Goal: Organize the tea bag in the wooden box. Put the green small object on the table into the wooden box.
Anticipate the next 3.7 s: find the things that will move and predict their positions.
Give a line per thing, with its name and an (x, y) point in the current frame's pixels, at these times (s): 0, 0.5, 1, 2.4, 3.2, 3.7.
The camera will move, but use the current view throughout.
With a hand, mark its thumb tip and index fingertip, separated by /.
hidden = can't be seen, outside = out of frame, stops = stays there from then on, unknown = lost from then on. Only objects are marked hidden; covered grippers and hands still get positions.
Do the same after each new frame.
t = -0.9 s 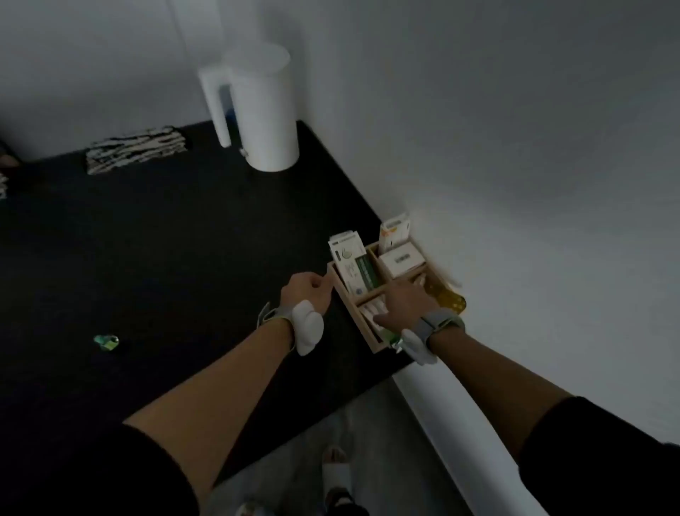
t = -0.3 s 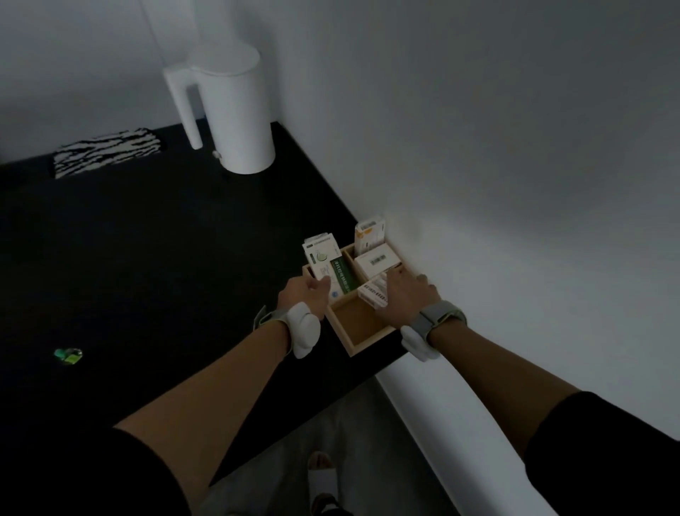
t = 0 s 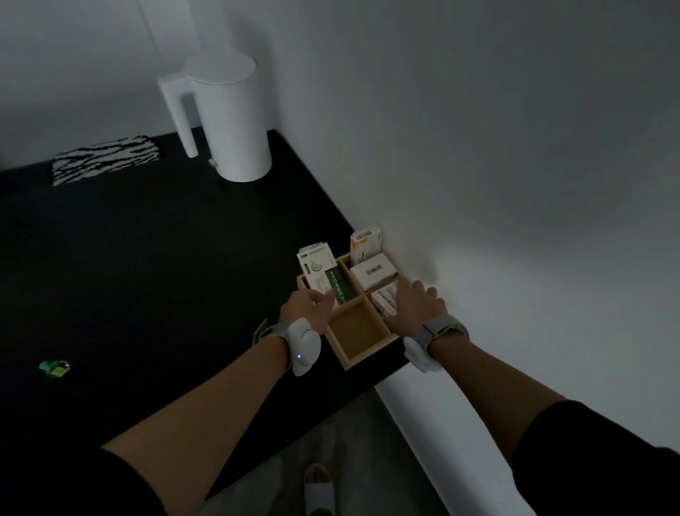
small green object: (54, 368) (54, 368) (54, 368) (101, 342) (340, 306) (351, 324)
left hand: (332, 288)/(333, 303) (292, 289)/(297, 303) (83, 317)/(102, 326) (35, 356)/(48, 366) (282, 297)/(287, 311) (306, 312)/(309, 324)
right hand: (385, 314)/(400, 290) (367, 299)/(375, 283) (163, 300)/(176, 284) (83, 352)/(91, 348) (331, 314)/(342, 310) (353, 324)/(355, 323)

